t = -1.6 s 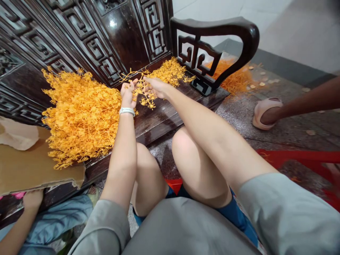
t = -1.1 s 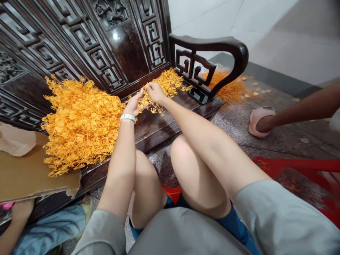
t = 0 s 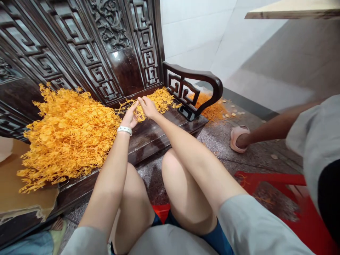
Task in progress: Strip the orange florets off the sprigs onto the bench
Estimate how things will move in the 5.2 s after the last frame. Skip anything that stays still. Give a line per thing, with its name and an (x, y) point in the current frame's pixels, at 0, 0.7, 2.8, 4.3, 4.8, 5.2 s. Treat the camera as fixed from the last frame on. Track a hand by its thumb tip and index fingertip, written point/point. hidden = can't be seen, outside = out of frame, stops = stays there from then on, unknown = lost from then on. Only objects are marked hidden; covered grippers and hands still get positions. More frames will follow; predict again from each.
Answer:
orange floret sprig: (134, 108) (133, 107) (112, 117) (145, 97) (137, 97) (139, 103)
left hand: (139, 103)/(140, 104) (140, 109)/(137, 107) (113, 108)/(108, 104) (146, 96)/(142, 99) (136, 91)/(137, 98) (133, 91)/(136, 98)
right hand: (137, 97)/(142, 105) (134, 93)/(138, 105) (156, 84)/(155, 87) (145, 80)/(145, 92) unknown

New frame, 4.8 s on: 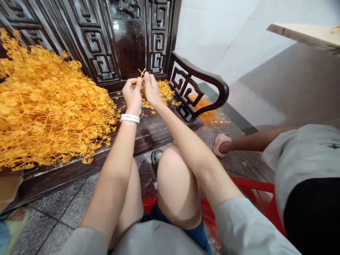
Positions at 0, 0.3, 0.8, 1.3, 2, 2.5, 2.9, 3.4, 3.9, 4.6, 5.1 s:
orange floret sprig: (142, 82) (143, 90) (146, 95) (144, 97) (144, 114) (144, 114) (137, 86) (145, 83) (128, 75) (128, 75) (134, 75)
left hand: (142, 75)/(142, 83) (138, 74)/(140, 83) (140, 73)/(142, 83) (137, 74)/(141, 87) (104, 76)/(110, 89) (102, 67)/(111, 86) (112, 70)/(122, 86) (146, 87)/(141, 91) (136, 80)/(135, 80) (131, 71)/(135, 82) (143, 81)/(140, 88)

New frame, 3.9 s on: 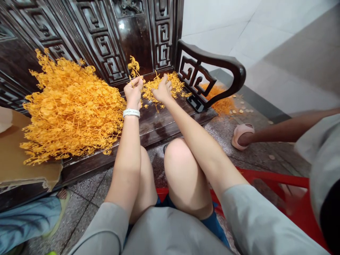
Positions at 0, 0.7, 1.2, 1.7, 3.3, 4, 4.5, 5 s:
orange floret sprig: (135, 72) (135, 73) (141, 72) (157, 99) (150, 97) (149, 94) (149, 90) (154, 93)
left hand: (143, 76)/(142, 77) (137, 69)/(142, 78) (150, 76)/(147, 84) (162, 88)/(153, 98) (151, 95)/(152, 96) (151, 91)/(147, 98) (150, 81)/(147, 93) (156, 86)/(150, 89)
right hand: (153, 89)/(161, 77) (144, 73)/(145, 75) (150, 62)/(149, 71) (165, 63)/(165, 79) unknown

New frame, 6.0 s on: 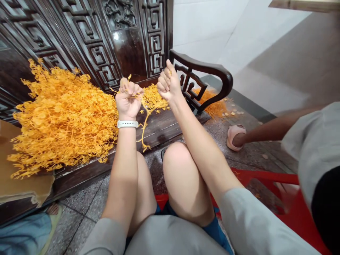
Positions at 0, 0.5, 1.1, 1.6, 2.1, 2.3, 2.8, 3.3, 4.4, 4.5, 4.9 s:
orange floret sprig: (141, 112) (149, 72) (196, 76) (259, 128) (231, 135) hidden hidden hidden (232, 182) stops
orange floret sprig: hidden hidden hidden hidden hidden hidden hidden (105, 111) (149, 95) (158, 95) (175, 89)
left hand: (134, 81)/(127, 90) (132, 79)/(130, 81) (165, 90)/(167, 93) (163, 137)/(164, 136) (131, 119)/(129, 120) (115, 114)/(114, 113) (106, 121)/(101, 106) (92, 118)/(71, 103) (98, 125)/(89, 113) (95, 124)/(85, 111) (106, 129)/(88, 106)
right hand: (169, 52)/(168, 75) (160, 87)/(160, 90) (181, 90)/(176, 86) (256, 126)/(250, 133) (225, 139)/(227, 146) (201, 160)/(209, 160) (120, 121)/(123, 117) (111, 110)/(112, 112) (168, 86)/(166, 86) (176, 84)/(174, 84) (190, 74)/(187, 75)

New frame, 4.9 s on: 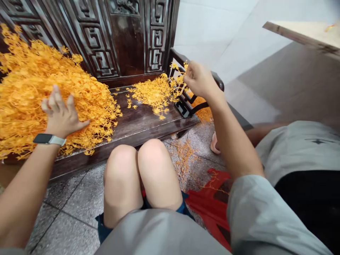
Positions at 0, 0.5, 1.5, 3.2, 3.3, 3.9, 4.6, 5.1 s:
orange floret sprig: (171, 89) (160, 93) (147, 102) (143, 117) (143, 118) (144, 118) (145, 120) (146, 121)
left hand: (95, 120)/(75, 92) (135, 112)/(135, 115) (149, 100)/(146, 106) (149, 100)/(145, 103) (150, 99)/(147, 104) (149, 98)/(146, 103) (149, 93)/(147, 101) (153, 93)/(149, 104)
right hand: (188, 76)/(185, 77) (177, 77)/(173, 78) (142, 81)/(147, 84) (154, 88)/(145, 96) (154, 88)/(146, 97) (154, 88)/(148, 98) unknown

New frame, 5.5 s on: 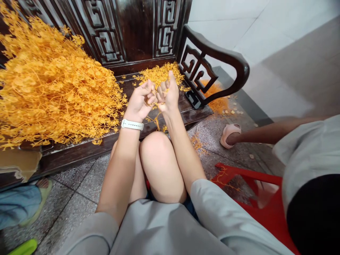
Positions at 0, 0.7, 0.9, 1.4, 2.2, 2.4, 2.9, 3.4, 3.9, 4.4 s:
orange floret sprig: (154, 110) (154, 113) (146, 109) (146, 105) (156, 111) (154, 112) (152, 106) (151, 108) (152, 108) (145, 104)
left hand: (153, 79)/(150, 88) (159, 89)/(151, 98) (140, 69)/(143, 84) (122, 66)/(137, 72) (144, 72)/(147, 78) (166, 93)/(164, 90) (150, 85)/(151, 89) (155, 91)/(151, 97) (158, 84)/(152, 91) (146, 69)/(142, 86)
right hand: (180, 68)/(166, 86) (157, 72)/(163, 92) (171, 62)/(172, 88) (161, 72)/(162, 79) (175, 83)/(162, 95) (166, 82)/(155, 93) (151, 96)/(156, 89) (151, 84)/(151, 83) (159, 77)/(154, 85) (149, 74)/(144, 89)

